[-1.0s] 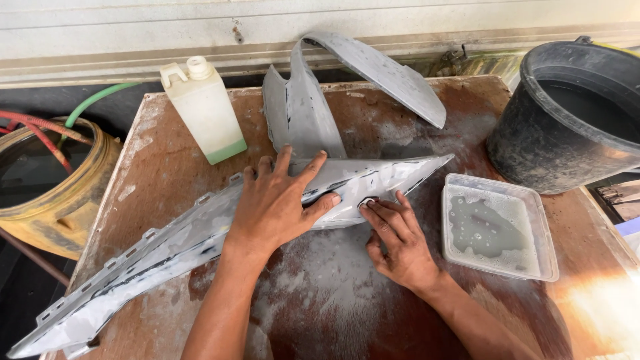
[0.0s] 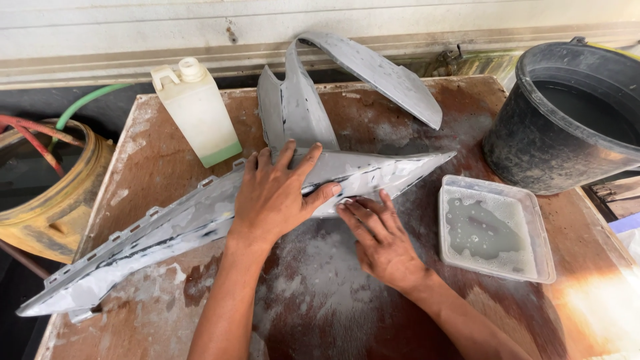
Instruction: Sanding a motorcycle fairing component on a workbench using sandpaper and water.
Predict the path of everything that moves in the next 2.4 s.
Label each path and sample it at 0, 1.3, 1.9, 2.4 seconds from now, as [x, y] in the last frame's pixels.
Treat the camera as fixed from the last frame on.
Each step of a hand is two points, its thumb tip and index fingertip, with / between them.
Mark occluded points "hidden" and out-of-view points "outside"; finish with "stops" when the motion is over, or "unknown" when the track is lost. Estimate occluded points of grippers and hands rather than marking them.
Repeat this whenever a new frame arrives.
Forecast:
small folded sandpaper piece: [346, 203] [335, 205] [355, 199] [373, 194]
right hand: [362, 234]/[338, 206] [350, 239]/[323, 211] [367, 231]/[343, 202] [385, 221]/[363, 196]

